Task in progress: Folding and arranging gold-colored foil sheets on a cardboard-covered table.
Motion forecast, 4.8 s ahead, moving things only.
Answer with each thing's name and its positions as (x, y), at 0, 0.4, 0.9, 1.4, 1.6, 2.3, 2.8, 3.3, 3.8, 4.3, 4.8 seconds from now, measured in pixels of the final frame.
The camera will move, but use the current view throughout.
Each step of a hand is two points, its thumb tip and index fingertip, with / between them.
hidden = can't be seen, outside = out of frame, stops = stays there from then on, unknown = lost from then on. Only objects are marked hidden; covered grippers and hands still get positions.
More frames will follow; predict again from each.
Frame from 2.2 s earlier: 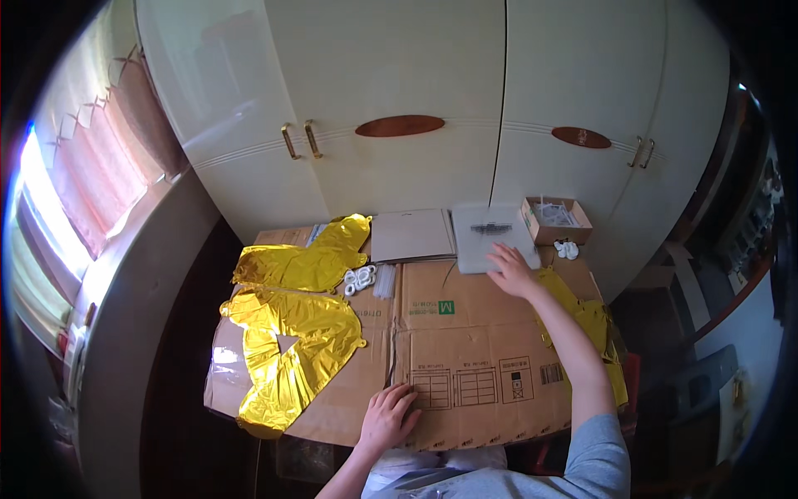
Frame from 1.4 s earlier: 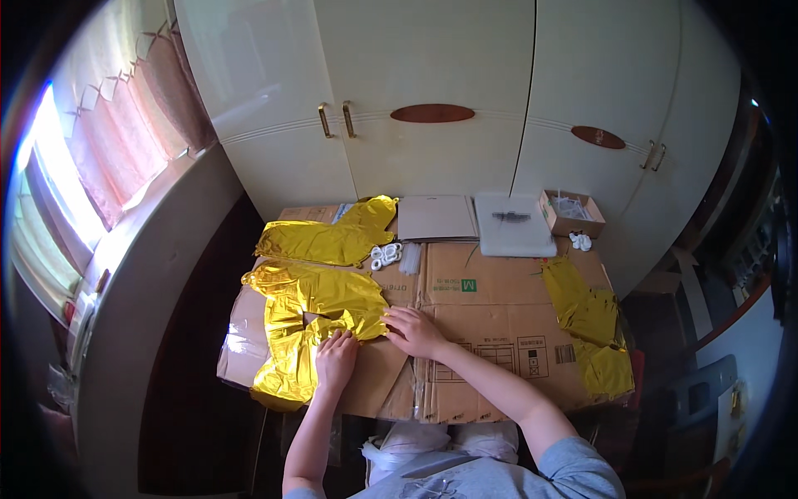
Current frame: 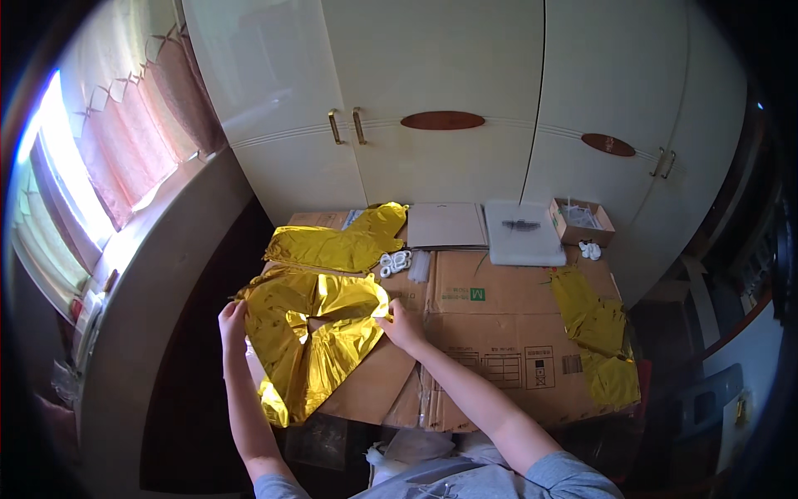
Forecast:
gold foil letter A balloon: (312, 318) (280, 303) (245, 325) (168, 365) (142, 381) (181, 362) (337, 340) (432, 441) (496, 351) (476, 360) (495, 347)
gold foil letter A balloon: hidden (317, 335) (317, 335) (317, 335) (317, 335) (317, 335) (317, 335) (317, 335) (317, 335) (317, 335) (331, 327)
left hand: (244, 300)/(248, 304) (266, 307)/(267, 310) (196, 317)/(203, 313) (101, 387)/(107, 387) (96, 406)/(100, 404) (169, 363)/(164, 346) (364, 388)/(362, 362) (449, 496)/(476, 468) (476, 366)/(473, 333) (370, 319)/(358, 299) (265, 313)/(258, 302)
right hand: (378, 320)/(389, 311) (335, 343)/(331, 320) (364, 324)/(359, 304) (366, 324)/(363, 303) (364, 324)/(368, 301) (371, 325)/(379, 303) (383, 420)/(390, 344) (464, 446)/(441, 397) (531, 333)/(542, 304) (522, 364)/(521, 345) (401, 356)/(392, 336)

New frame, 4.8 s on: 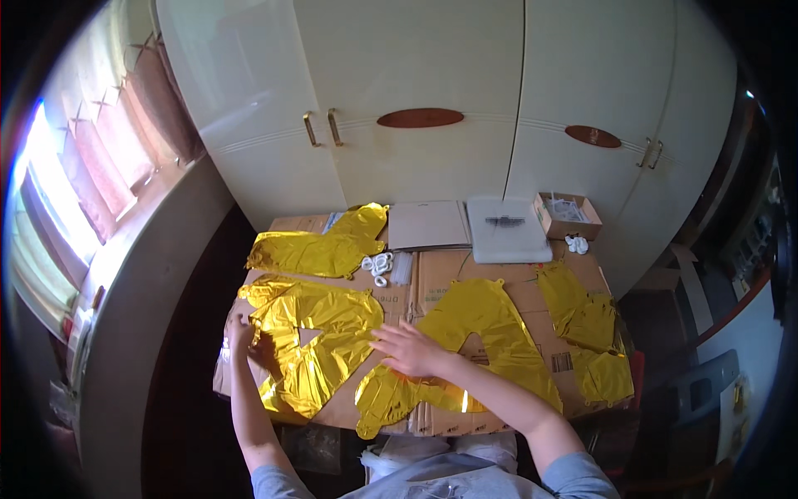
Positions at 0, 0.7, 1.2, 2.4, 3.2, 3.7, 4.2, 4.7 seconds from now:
gold foil letter A balloon: (312, 334) (296, 335) (299, 337) (295, 332) stops
long gold foil balloon: (579, 309) (579, 309) (579, 309) (579, 309) (579, 309) (573, 310) (588, 322) (589, 354)
left hand: (245, 323)/(238, 313) (243, 327)/(239, 323) (241, 322)/(242, 317) (336, 346)/(327, 319) (352, 330)/(348, 305) (478, 379)/(487, 347) (485, 355)/(492, 326) (544, 349)/(539, 320)
right hand: (383, 362)/(372, 342) (349, 359)/(342, 338) (353, 356)/(346, 335) (354, 358)/(344, 339) (574, 313)/(569, 293) (597, 319)/(612, 298) (614, 332)/(619, 328) (615, 382)/(615, 379)

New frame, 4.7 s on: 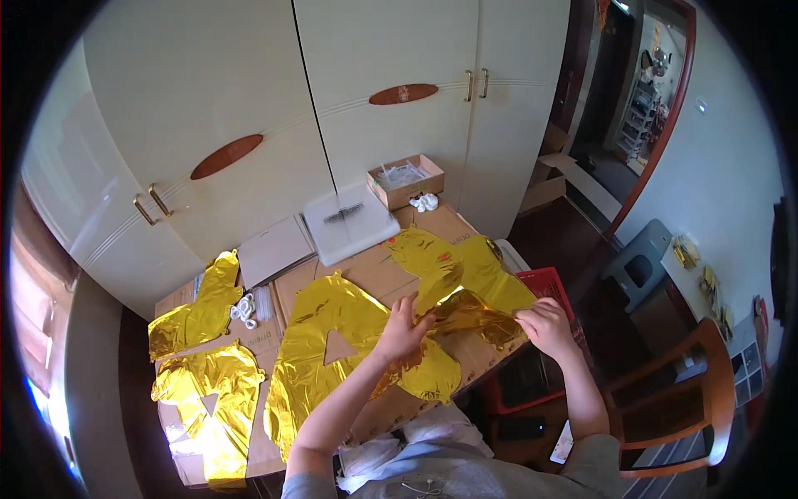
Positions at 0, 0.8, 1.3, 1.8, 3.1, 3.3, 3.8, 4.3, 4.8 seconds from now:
long gold foil balloon: (474, 306) (402, 344) (353, 349) (360, 361) stops
L-shaped gold foil balloon: (203, 314) (203, 314) (203, 314) (203, 314) (203, 314) (203, 314) (196, 314) (190, 317) (185, 320)
left hand: (430, 318)/(414, 292) (370, 314)/(346, 270) (306, 340)/(299, 316) (346, 357)/(331, 329) (344, 355)/(323, 325) (322, 342)/(304, 319) (216, 327)/(216, 324) (218, 333)/(219, 326) (213, 326)/(213, 324)
right hand: (521, 319)/(520, 316) (426, 422)/(418, 418) (391, 435)/(388, 432) (407, 382)/(403, 361) (418, 351)/(411, 339) (416, 351)/(408, 337) (267, 333)/(259, 322) (229, 328)/(235, 328) (212, 312)/(210, 314)

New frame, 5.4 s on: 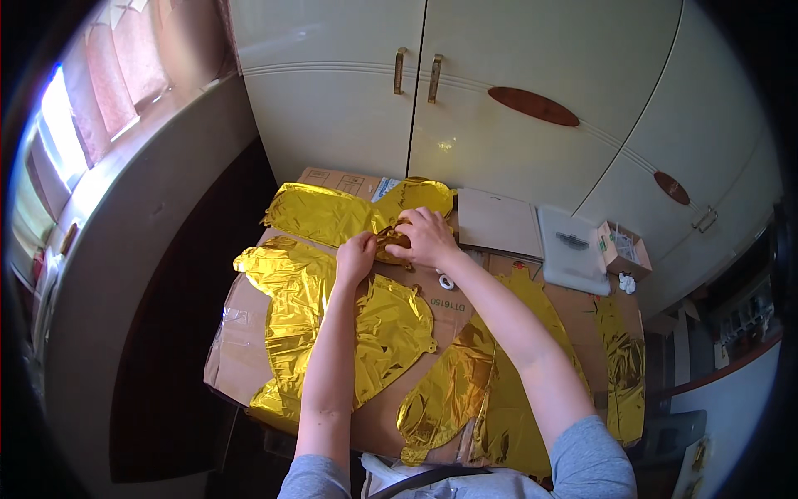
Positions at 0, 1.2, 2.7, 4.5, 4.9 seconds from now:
L-shaped gold foil balloon: (362, 217) (386, 207) (542, 412) (520, 392) (520, 394)
left hand: (374, 236)/(374, 236) (345, 221)/(341, 212) (522, 375)/(520, 321) (508, 388)/(516, 353) (508, 388)/(514, 352)
right hand: (397, 242)/(397, 230) (418, 182)/(414, 186) (537, 483)/(530, 484) (501, 472)/(502, 464) (510, 484)/(512, 468)

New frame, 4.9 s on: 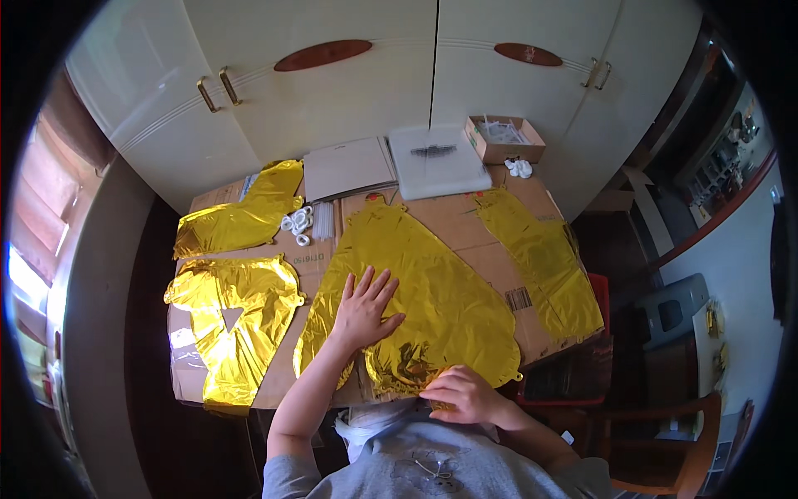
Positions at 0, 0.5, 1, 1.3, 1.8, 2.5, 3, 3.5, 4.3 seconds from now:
right hand: (431, 413)/(424, 396) (446, 287)/(450, 266) (437, 273)/(450, 254) (446, 276)/(447, 267) (439, 300)/(427, 287) (427, 307)/(417, 257) (428, 307)/(416, 256) (427, 307)/(416, 247) (391, 306)/(381, 268)

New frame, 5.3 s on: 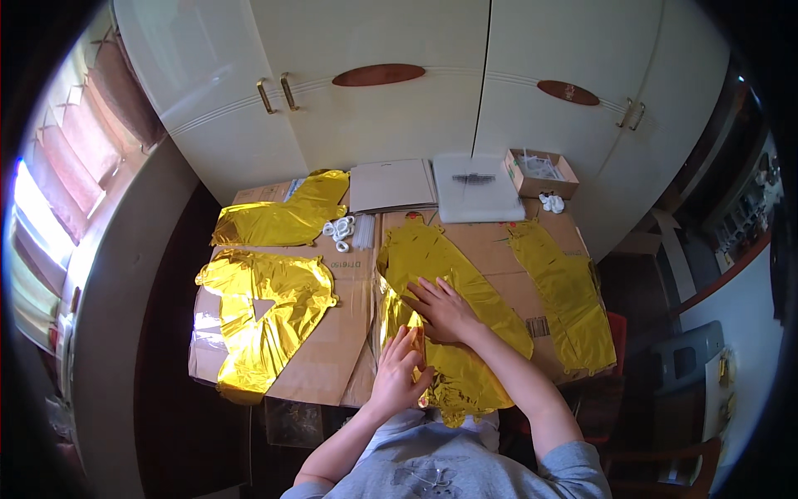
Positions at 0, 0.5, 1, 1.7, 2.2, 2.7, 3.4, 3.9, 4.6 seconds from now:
gold foil letter A balloon: (401, 312) (395, 312) (377, 315) stops
L-shaped gold foil balloon: (446, 343) (446, 343) (446, 343) (434, 334) (434, 332) (426, 329) stops
left hand: (428, 370)/(419, 365) (416, 369)/(408, 366) (358, 351)/(339, 331) (412, 384)/(422, 356) (413, 383)/(422, 357) (405, 394)/(420, 365) (406, 393)/(413, 369) (395, 388)/(406, 373) (441, 406)/(442, 368)
right hand: (415, 323)/(406, 297) (412, 324)/(404, 296) (425, 311)/(419, 280) (506, 409)/(501, 405) (462, 398)/(465, 388) (425, 409)/(425, 386) (456, 400)/(451, 380) (452, 400)/(453, 374) (454, 402)/(456, 370)

